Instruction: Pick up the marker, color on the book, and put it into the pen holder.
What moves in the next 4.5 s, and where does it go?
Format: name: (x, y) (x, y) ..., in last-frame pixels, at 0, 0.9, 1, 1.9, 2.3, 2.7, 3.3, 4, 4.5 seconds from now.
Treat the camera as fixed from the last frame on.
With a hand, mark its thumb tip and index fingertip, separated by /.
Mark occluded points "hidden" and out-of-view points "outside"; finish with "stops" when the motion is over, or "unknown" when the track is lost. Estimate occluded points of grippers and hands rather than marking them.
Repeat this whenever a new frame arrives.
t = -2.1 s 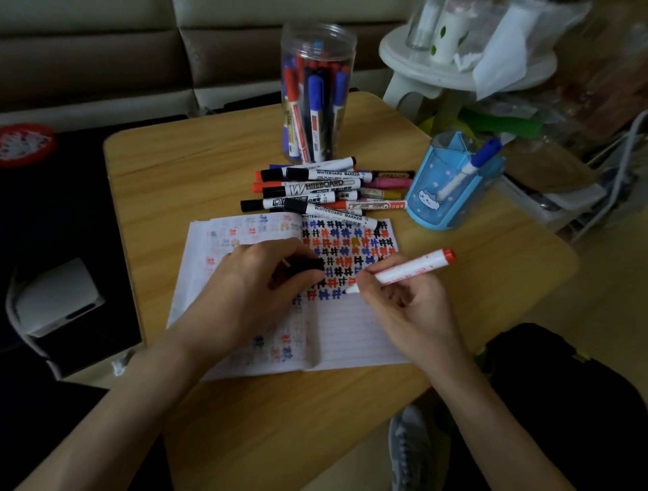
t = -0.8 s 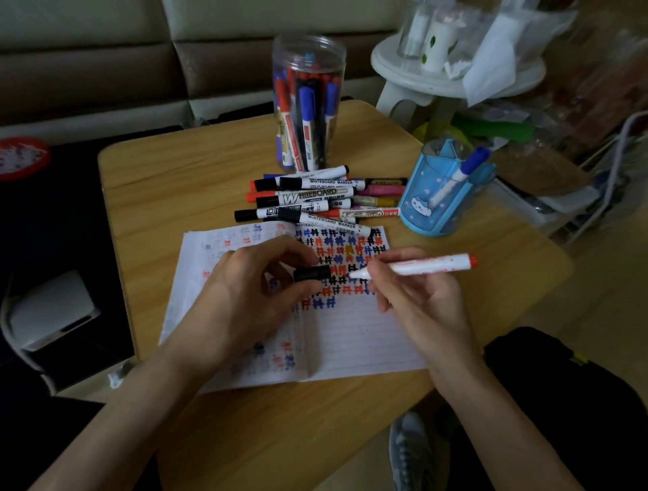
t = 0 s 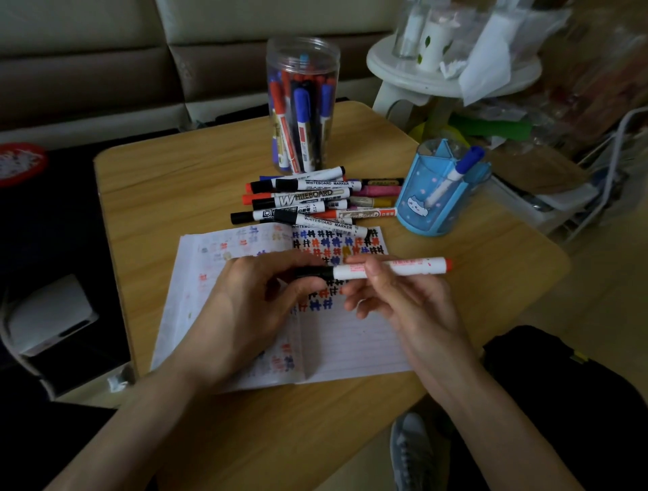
white marker with red end: (377, 269) (410, 260) (451, 260) hidden hidden hidden hidden hidden hidden
black marker cap: (315, 273) (354, 277) (398, 281) hidden hidden hidden hidden hidden hidden
black whiteboard marker with barcode: (321, 225) (321, 225) (321, 225) (321, 225) (321, 225) (321, 225) (329, 228) (364, 257) (405, 256)
black marker cap: (286, 217) (286, 217) (286, 217) (286, 217) (286, 217) (286, 217) (284, 230) (307, 271) (289, 275)
left hand: (322, 279)/(328, 259) (360, 291)/(359, 251) (385, 299)/(379, 245) (491, 324)/(501, 305) (334, 278)/(354, 275) (295, 258)/(313, 248) (282, 254)/(280, 201) (334, 282)/(329, 262) (298, 273)/(309, 271)
right hand: (375, 267)/(351, 266) (428, 251)/(409, 245) (468, 251)/(452, 236) (642, 341)/outside (424, 264)/(428, 245) (336, 248)/(347, 221) (352, 236)/(350, 221) (341, 257)/(336, 266) (369, 267)/(362, 273)

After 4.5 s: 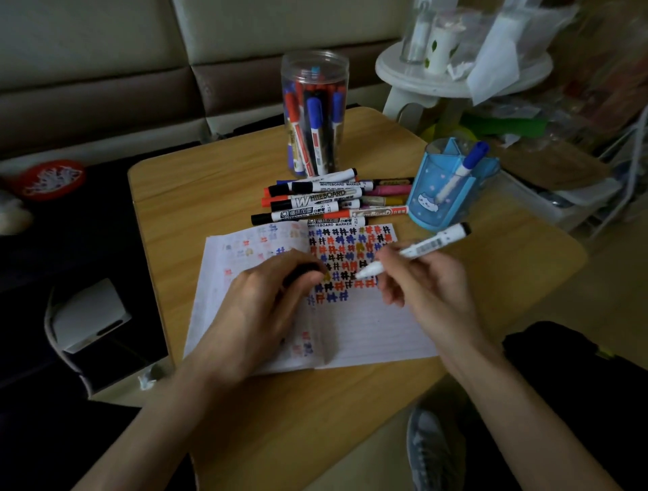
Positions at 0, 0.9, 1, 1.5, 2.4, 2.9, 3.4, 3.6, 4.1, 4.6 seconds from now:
black whiteboard marker with barcode: (415, 250) (404, 264) (406, 264) (403, 266) (407, 257) (390, 267) (443, 264) (544, 282) outside hidden
black marker cap: (307, 270) (312, 271) (312, 270) (315, 269) (327, 275) (328, 278) (387, 277) (485, 296) hidden hidden
left hand: (316, 267)/(326, 266) (319, 277)/(324, 253) (320, 276)/(321, 257) (325, 275)/(328, 259) (338, 284)/(335, 265) (338, 284)/(342, 265) (392, 288)/(387, 264) (449, 300)/(438, 273) (543, 333)/(542, 309) (439, 293)/(453, 280)
right hand: (381, 261)/(376, 268) (369, 274)/(372, 281) (370, 273)/(372, 280) (368, 273)/(375, 288) (375, 260)/(368, 266) (364, 279)/(360, 277) (450, 254)/(436, 251) (553, 262)/(525, 270) outside (591, 287)/(589, 276)

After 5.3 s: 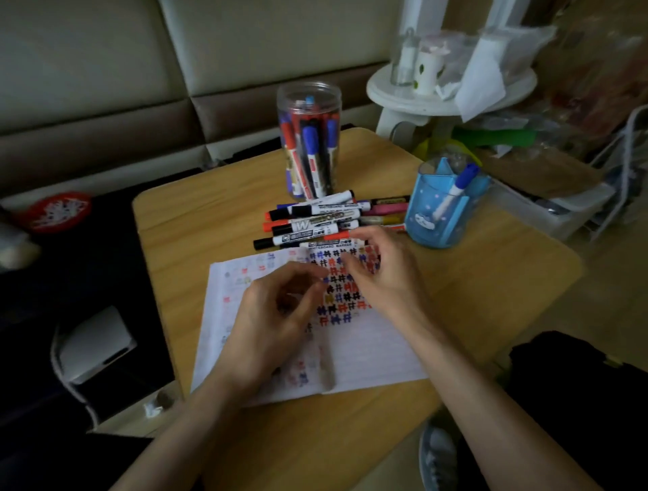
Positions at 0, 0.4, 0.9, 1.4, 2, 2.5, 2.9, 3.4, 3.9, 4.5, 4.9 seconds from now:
black-and-white marker with bold lettering: (332, 244) (332, 244) (329, 245) (335, 248) (360, 255) (410, 275) (431, 272) (418, 271) (400, 278) (397, 281) (402, 278)
black marker cap: hidden (281, 245) (286, 247) (291, 246) (315, 270) (362, 296) (320, 284) (310, 295) (308, 290) (313, 295) (316, 299)
left hand: (320, 285)/(328, 275) (307, 289)/(315, 278) (309, 291)/(315, 279) (312, 290)/(319, 277) (329, 275)/(331, 253) (366, 296)/(371, 298) (326, 285)/(333, 300) (323, 294)/(325, 311) (321, 286)/(325, 303) (329, 297)/(329, 292) (332, 306)/(330, 291)
right hand: (344, 253)/(350, 236) (346, 245)/(351, 231) (349, 246)/(356, 234) (352, 253)/(357, 241) (403, 245)/(393, 237) (387, 278)/(379, 305) (390, 286)/(391, 298) (374, 285)/(377, 292) (363, 293)/(366, 298) stops

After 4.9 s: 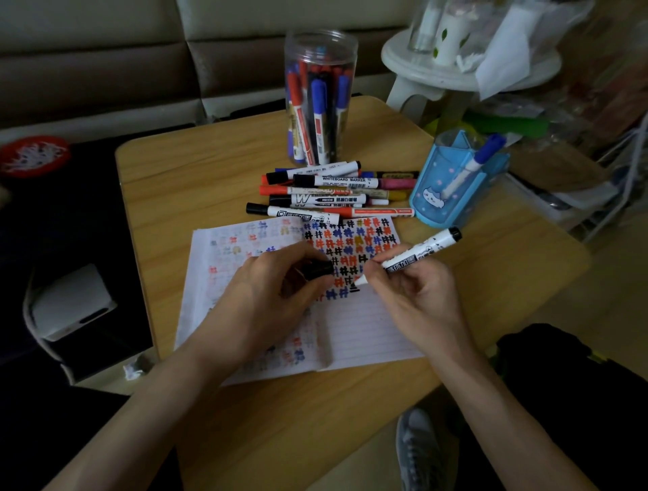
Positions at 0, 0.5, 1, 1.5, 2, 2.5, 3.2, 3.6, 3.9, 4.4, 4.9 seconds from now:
black-and-white marker with bold lettering: (409, 256) (410, 256) (420, 244) (389, 255) (392, 260) (391, 154) (461, 152) (460, 163) stops
black marker cap: (317, 268) (314, 265) (325, 275) (326, 264) (327, 263) (346, 150) (459, 114) (469, 140) stops
black-and-white whiteboard marker: (293, 214) (293, 214) (293, 214) (293, 214) (293, 214) (293, 214) (293, 214) (293, 214) (293, 214) (285, 213) (315, 198)
left hand: (331, 278)/(330, 262) (333, 273)/(333, 255) (343, 292)/(328, 268) (345, 277)/(339, 257) (340, 276)/(341, 256) (373, 157)/(356, 141) (463, 128)/(463, 106) (409, 175)/(416, 158) (298, 215)/(308, 190) (254, 222)/(254, 204) (278, 213)/(283, 199)
right hand: (367, 269)/(370, 278) (366, 272)/(367, 275) (383, 256)/(380, 264) (380, 257)/(361, 254) (376, 268)/(361, 265) (420, 253)/(429, 216) (457, 227)/(473, 192) (460, 229)/(485, 190) (441, 237)/(457, 207) (376, 234)/(381, 212) (350, 221)/(352, 217)

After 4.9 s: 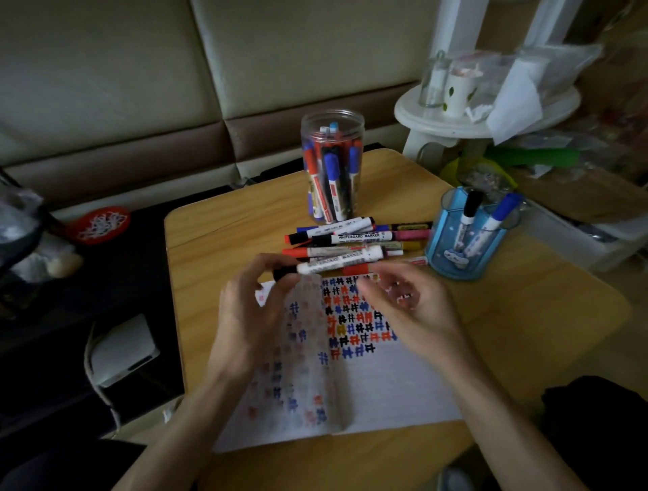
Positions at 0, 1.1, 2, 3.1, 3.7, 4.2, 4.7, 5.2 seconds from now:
black-and-white whiteboard marker: (329, 263) (436, 305) (431, 318) (438, 316) (443, 309) (411, 317) (406, 314) (383, 258)
black marker cap: (286, 271) (314, 319) (327, 315) (327, 312) (351, 324) (350, 326) (347, 329) (339, 279)
left hand: (296, 278)/(299, 267) (329, 325)/(336, 311) (337, 320)/(345, 303) (333, 316)/(344, 297) (352, 334)/(358, 312) (351, 337)/(359, 312) (346, 332)/(367, 324) (342, 291)/(350, 275)
right hand: (361, 285)/(365, 277) (397, 322)/(399, 318) (393, 332)/(400, 336) (395, 331)/(403, 337) (406, 322)/(402, 321) (390, 326)/(379, 319) (382, 325)/(374, 332) (402, 307)/(418, 262)

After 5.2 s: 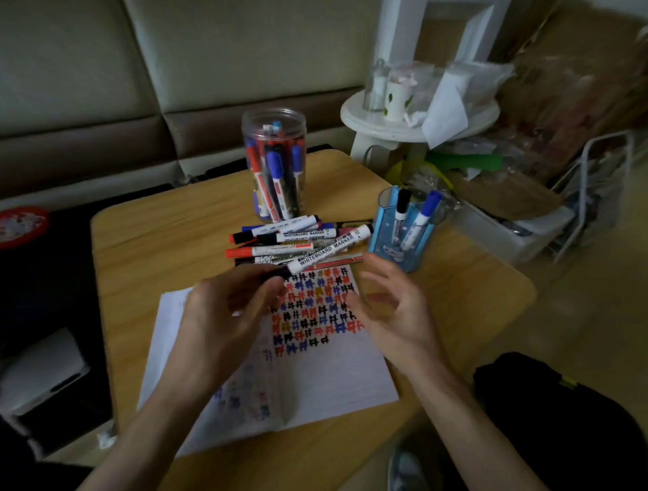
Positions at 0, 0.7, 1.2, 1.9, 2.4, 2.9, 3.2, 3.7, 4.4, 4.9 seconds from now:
black-and-white whiteboard marker: (322, 252) (356, 206) (380, 187) (386, 197) stops
black marker cap: (278, 273) (322, 205) (356, 164) (385, 178) stops
whiteboard marker with large W logo: (271, 259) (271, 259) (271, 259) (271, 259) (271, 259) (320, 262) (329, 290) (338, 285) (341, 290) (346, 289)
left hand: (281, 286)/(289, 269) (328, 209)/(330, 197) (365, 168)/(363, 163) (280, 262)/(280, 243) (256, 265)/(247, 257) (290, 278)/(290, 263) (288, 308)/(297, 304) (308, 314)/(312, 307) (314, 330)/(313, 315) (304, 318)/(310, 323)
right hand: (343, 299)/(358, 255) (394, 271)/(446, 230) (402, 271)/(443, 226) (387, 278)/(399, 250) (354, 286)/(358, 265) (323, 275)/(324, 286) (319, 285)/(319, 311) (330, 290)/(323, 305) (316, 295)/(315, 308) (323, 294)/(317, 309)

